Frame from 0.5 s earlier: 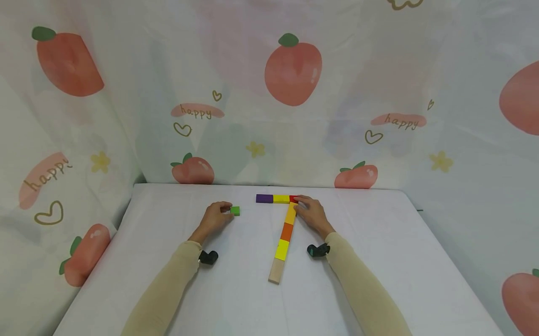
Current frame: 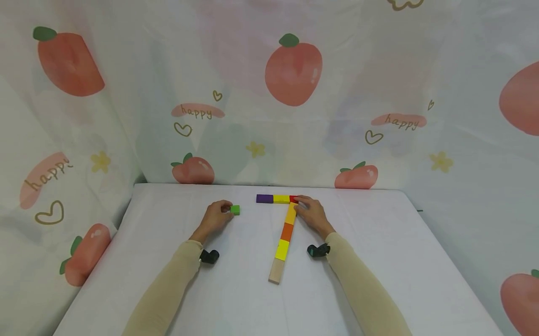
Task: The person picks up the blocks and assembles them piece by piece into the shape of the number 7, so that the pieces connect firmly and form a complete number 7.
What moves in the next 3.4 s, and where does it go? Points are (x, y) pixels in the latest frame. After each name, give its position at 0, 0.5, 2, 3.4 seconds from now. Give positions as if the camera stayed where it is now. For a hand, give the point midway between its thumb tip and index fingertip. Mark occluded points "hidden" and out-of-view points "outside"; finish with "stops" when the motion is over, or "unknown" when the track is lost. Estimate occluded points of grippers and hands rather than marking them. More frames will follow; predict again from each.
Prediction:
small green cube block: (236, 210) (240, 204) (249, 199) (252, 198)
left hand: (243, 209) (247, 204) (256, 198) (259, 197)

